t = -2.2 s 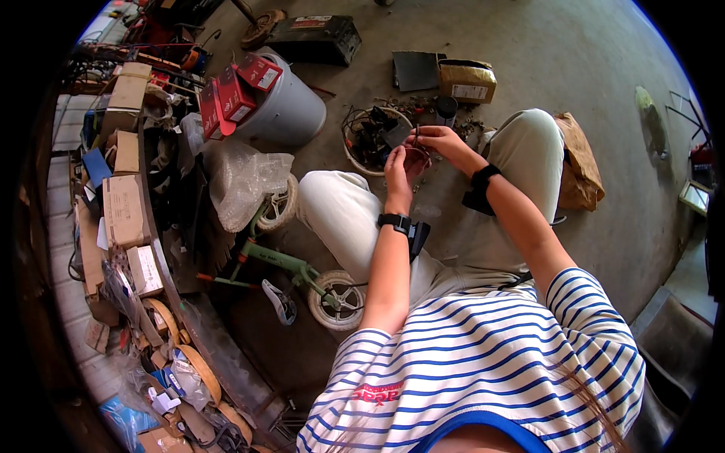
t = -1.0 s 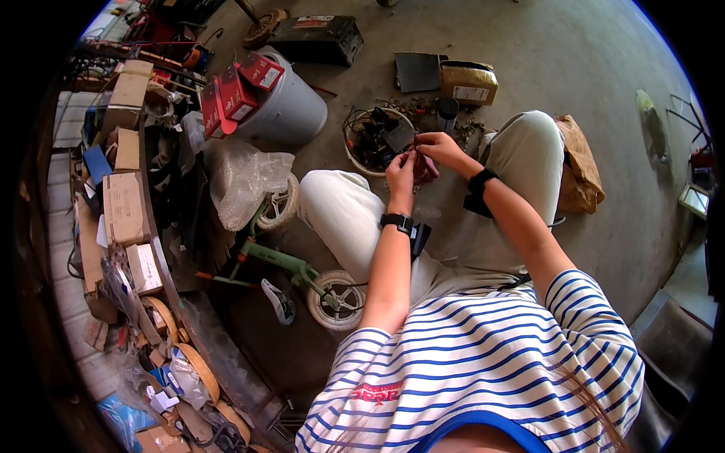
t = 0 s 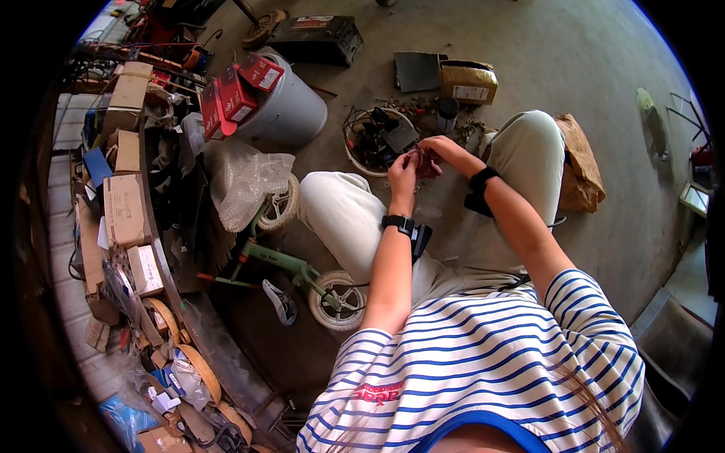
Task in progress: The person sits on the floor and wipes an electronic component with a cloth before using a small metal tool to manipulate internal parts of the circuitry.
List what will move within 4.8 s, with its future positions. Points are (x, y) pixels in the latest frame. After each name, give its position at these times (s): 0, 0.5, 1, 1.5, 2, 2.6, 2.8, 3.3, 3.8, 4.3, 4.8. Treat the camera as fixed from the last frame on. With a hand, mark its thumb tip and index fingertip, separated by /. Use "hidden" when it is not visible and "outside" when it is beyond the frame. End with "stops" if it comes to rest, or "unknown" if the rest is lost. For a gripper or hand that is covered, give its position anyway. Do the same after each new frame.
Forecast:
maroon cloth: (428, 165) (427, 164) (423, 160) (427, 167) (437, 176) (443, 202) (425, 186) (410, 156) (412, 159) (419, 166) (416, 170)
small red and blue component with black cable: (418, 151) (420, 145) (418, 142) (415, 150) (426, 151) (434, 125) (429, 118) (418, 131) (409, 139) (409, 135) (395, 139)
left hand: (414, 152)/(417, 150) (416, 151)/(419, 149) (409, 150)/(412, 143) (422, 155)/(419, 149) (432, 160)/(429, 155) (442, 179)/(442, 174) (420, 171)/(421, 169) (397, 149)/(402, 143) (403, 149)/(407, 144) (402, 152)/(405, 144) (405, 158)/(410, 142)
right hand: (418, 143)/(417, 151) (424, 132)/(420, 139) (423, 128)/(419, 132) (417, 143)/(414, 148) (426, 140)/(420, 142) (433, 127)/(427, 132) (430, 123)/(422, 128) (417, 144)/(414, 139) (423, 149)/(414, 142) (422, 138)/(418, 131) (418, 151)/(407, 145)

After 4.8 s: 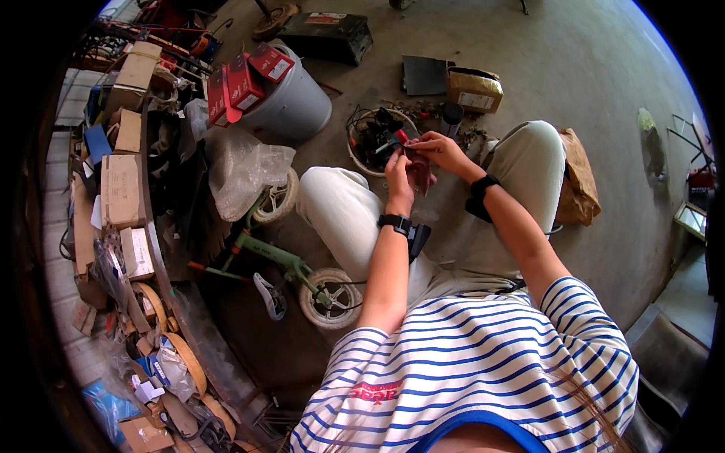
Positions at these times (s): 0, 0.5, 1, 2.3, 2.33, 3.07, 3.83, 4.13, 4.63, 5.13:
maroon cloth: (419, 171) (417, 163) (426, 171) (437, 177) (437, 177) (432, 184) (419, 159) (388, 146) (417, 157) (420, 168)
small red and blue component with black cable: (400, 138) (400, 138) (416, 144) (449, 113) (448, 113) (440, 120) (440, 122) (423, 141) (427, 141) (424, 136)
left hand: (409, 158)/(415, 143) (400, 146)/(408, 142) (409, 150)/(416, 150) (434, 159)/(439, 165) (433, 159)/(438, 165) (429, 174)/(427, 176) (402, 158)/(404, 148) (396, 153)/(394, 138) (410, 151)/(413, 143) (412, 153)/(411, 146)
right hand: (422, 152)/(412, 146) (428, 153)/(419, 150) (427, 138)/(423, 146) (453, 109)/(450, 120) (452, 110)/(449, 119) (441, 117)/(439, 118) (438, 124)/(436, 118) (420, 148)/(418, 138) (434, 143)/(425, 135) (432, 140)/(428, 116)

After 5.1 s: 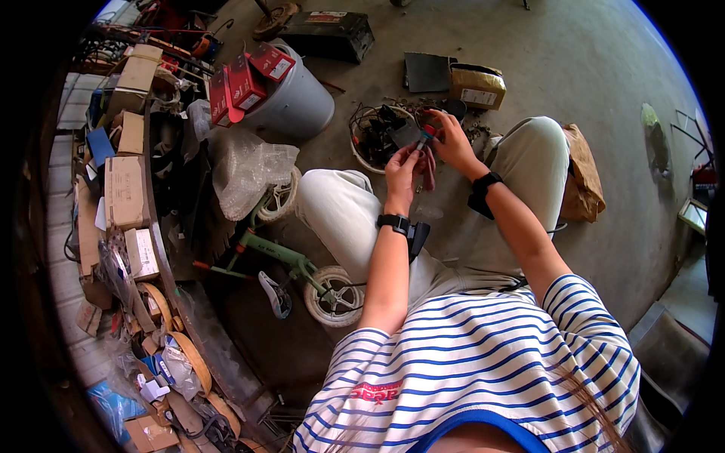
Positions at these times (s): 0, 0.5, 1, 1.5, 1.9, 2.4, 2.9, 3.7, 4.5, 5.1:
small red and blue component with black cable: (427, 134) (426, 132) (426, 132) (426, 132) (426, 133) (424, 140) (417, 149) stops
right hand: (436, 137)/(431, 113) (448, 114)/(451, 109) (443, 116)/(437, 110) (437, 120)/(433, 115) (438, 118)/(431, 113) (433, 128)/(429, 126) (425, 141)/(424, 137) stops

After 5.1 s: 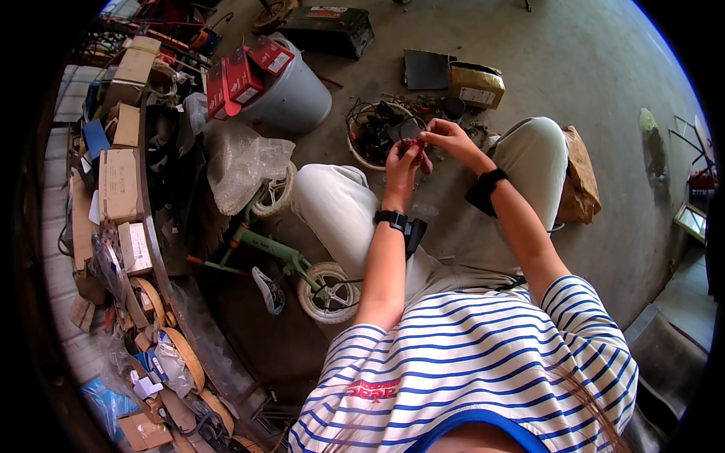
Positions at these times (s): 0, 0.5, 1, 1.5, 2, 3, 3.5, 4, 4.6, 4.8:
left hand: (414, 145)/(414, 142) (413, 146)/(412, 141) (414, 146)/(412, 141) (416, 147)/(414, 143) (419, 148)/(416, 145) (415, 145)/(426, 151) (416, 147)/(424, 150) (416, 147)/(426, 151) (408, 145)/(419, 148) (408, 145)/(419, 148)

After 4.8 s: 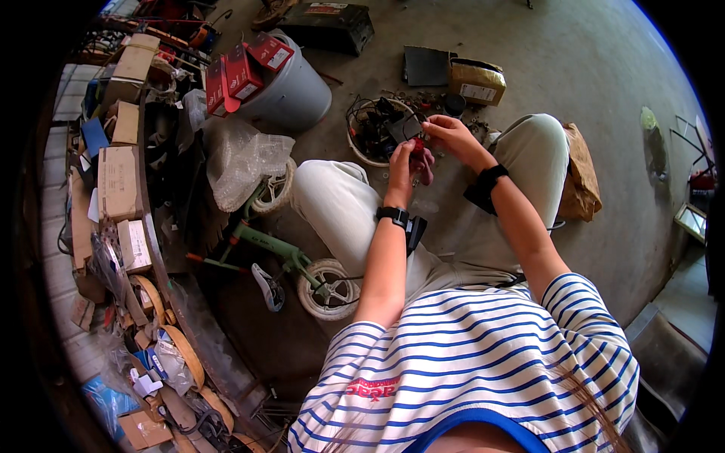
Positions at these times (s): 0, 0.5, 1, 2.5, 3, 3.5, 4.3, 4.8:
right hand: (425, 123)/(424, 126) (424, 124)/(421, 122) (424, 127)/(418, 122) (419, 132)/(423, 133) (419, 133)/(431, 134) (420, 138)/(431, 134) (421, 127)/(423, 129) (420, 129)/(424, 128)

